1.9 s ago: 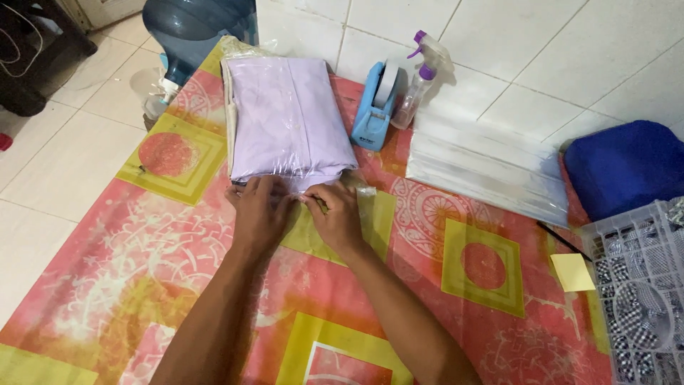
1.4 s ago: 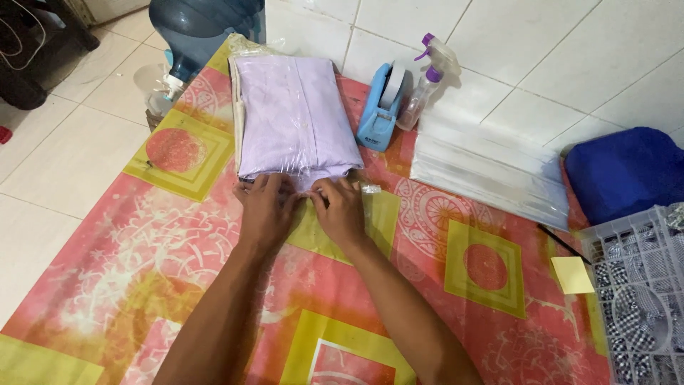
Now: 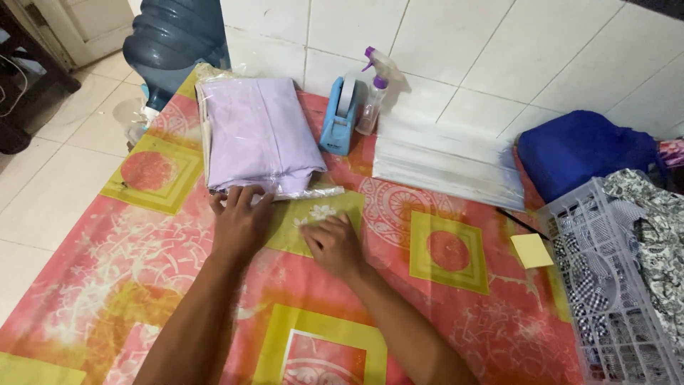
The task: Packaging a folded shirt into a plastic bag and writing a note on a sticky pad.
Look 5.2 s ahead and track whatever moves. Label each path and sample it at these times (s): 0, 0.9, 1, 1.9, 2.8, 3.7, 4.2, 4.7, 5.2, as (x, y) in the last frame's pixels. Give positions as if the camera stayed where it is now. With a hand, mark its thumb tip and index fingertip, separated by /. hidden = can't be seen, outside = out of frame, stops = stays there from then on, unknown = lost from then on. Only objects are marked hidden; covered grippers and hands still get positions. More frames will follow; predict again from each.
stack of folded shirts in clear plastic bags: (258, 134) (258, 134) (258, 134) (256, 133) (257, 273) (225, 243) (206, 248) stops
yellow sticky note pad: (531, 250) (531, 250) (531, 250) (531, 250) (531, 250) (531, 250) (502, 245) (472, 246) (430, 264)
black pen: (522, 224) (522, 224) (522, 224) (522, 224) (522, 224) (522, 224) (514, 227) (481, 235) (492, 249)
left hand: (268, 207)/(272, 200) (280, 223)/(283, 199) (281, 223)/(284, 198) (282, 203)/(283, 198) (256, 168)/(256, 170) (319, 253)/(322, 212) (291, 247)/(252, 206) (329, 259)/(323, 219) (437, 297)/(410, 249)
right hand: (302, 229)/(305, 236) (350, 282)/(348, 278) (350, 282)/(348, 278) (358, 281)/(353, 281) (387, 257)/(381, 251) (521, 248)/(531, 235) (527, 238)/(521, 221) (471, 241)/(481, 235) (494, 236)/(461, 240)

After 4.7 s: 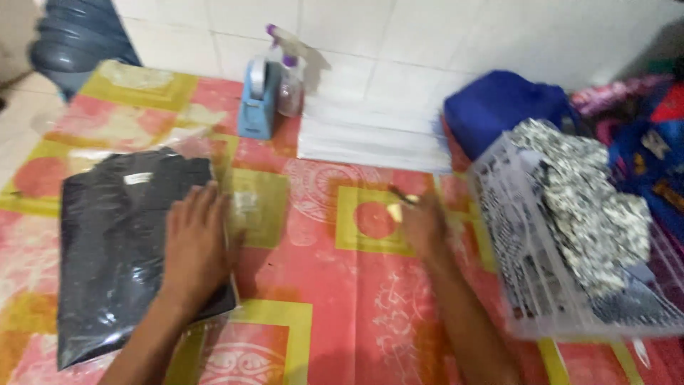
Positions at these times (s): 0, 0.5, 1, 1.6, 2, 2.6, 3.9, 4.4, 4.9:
yellow sticky note pad: (402, 211) (353, 228) (344, 210) (350, 214) (349, 219) (356, 209) (334, 225) stops
black pen: (408, 199) (409, 208) (377, 227) (385, 222) (384, 221) (379, 221) (385, 228) (393, 216) (393, 220)
left hand: (241, 237)/(226, 197) (362, 262)/(333, 219) (344, 239)/(328, 205) (332, 229)/(333, 219) (337, 238)/(335, 218) (346, 236)/(333, 201) (323, 238)/(324, 204) (319, 244)/(326, 207) (323, 246)/(327, 209)
right hand: (399, 206)/(408, 198) (408, 195)/(382, 205) (352, 232)/(359, 212) (374, 211)/(365, 204) (371, 214)/(364, 206) (354, 234)/(361, 201) (365, 221)/(365, 204) (372, 214)/(365, 207) (364, 218)/(362, 211)

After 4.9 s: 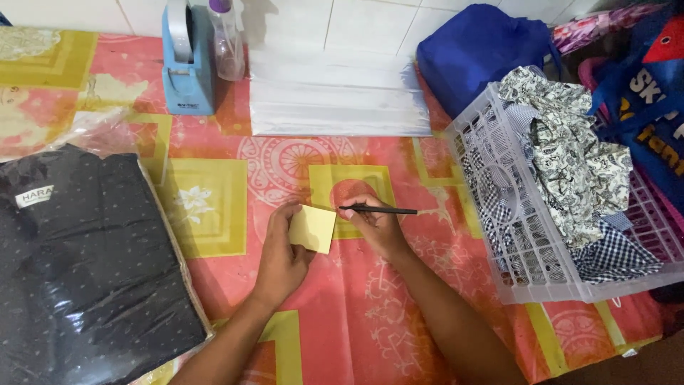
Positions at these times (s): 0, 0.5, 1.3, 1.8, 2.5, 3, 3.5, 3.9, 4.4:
yellow sticky note pad: (312, 229) (315, 225) (291, 232) stops
black pen: (378, 210) (379, 205) (334, 228) (329, 226) (330, 229) stops
left hand: (301, 250)/(300, 208) (296, 240)/(296, 214) (261, 265)/(268, 239) (262, 267)/(266, 247) stops
right hand: (345, 212)/(341, 203) (346, 209)/(343, 203) (296, 234)/(299, 230) stops

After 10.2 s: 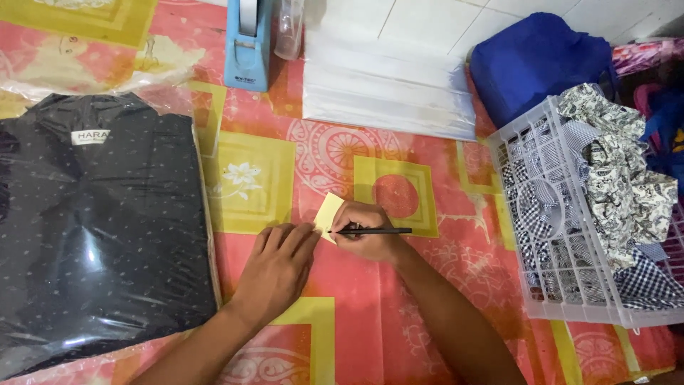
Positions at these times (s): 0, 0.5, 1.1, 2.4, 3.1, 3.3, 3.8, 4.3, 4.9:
black pen: (371, 231) (378, 226) (371, 226) (373, 224) (373, 221) (373, 221) stops
right hand: (330, 233)/(337, 231) (335, 224)/(344, 223) (330, 226)/(339, 224) (333, 222)/(341, 221) (335, 219)/(342, 218) (334, 218)/(342, 219) (335, 218)/(342, 217) (341, 212)/(346, 212) (340, 213)/(346, 213)

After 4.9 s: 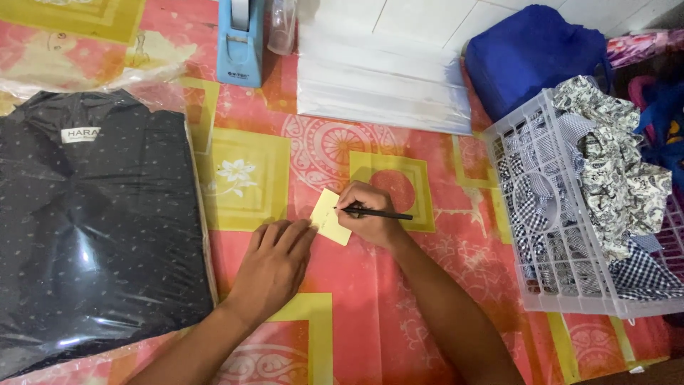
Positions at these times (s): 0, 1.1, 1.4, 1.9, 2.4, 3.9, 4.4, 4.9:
black pen: (373, 212) (373, 210) (374, 210) (391, 193) (379, 239) (378, 231) stops
right hand: (337, 208)/(343, 208) (337, 205)/(341, 206) (338, 203)/(342, 204) (349, 189)/(354, 192) (344, 240)/(346, 240) (343, 233)/(343, 232) stops

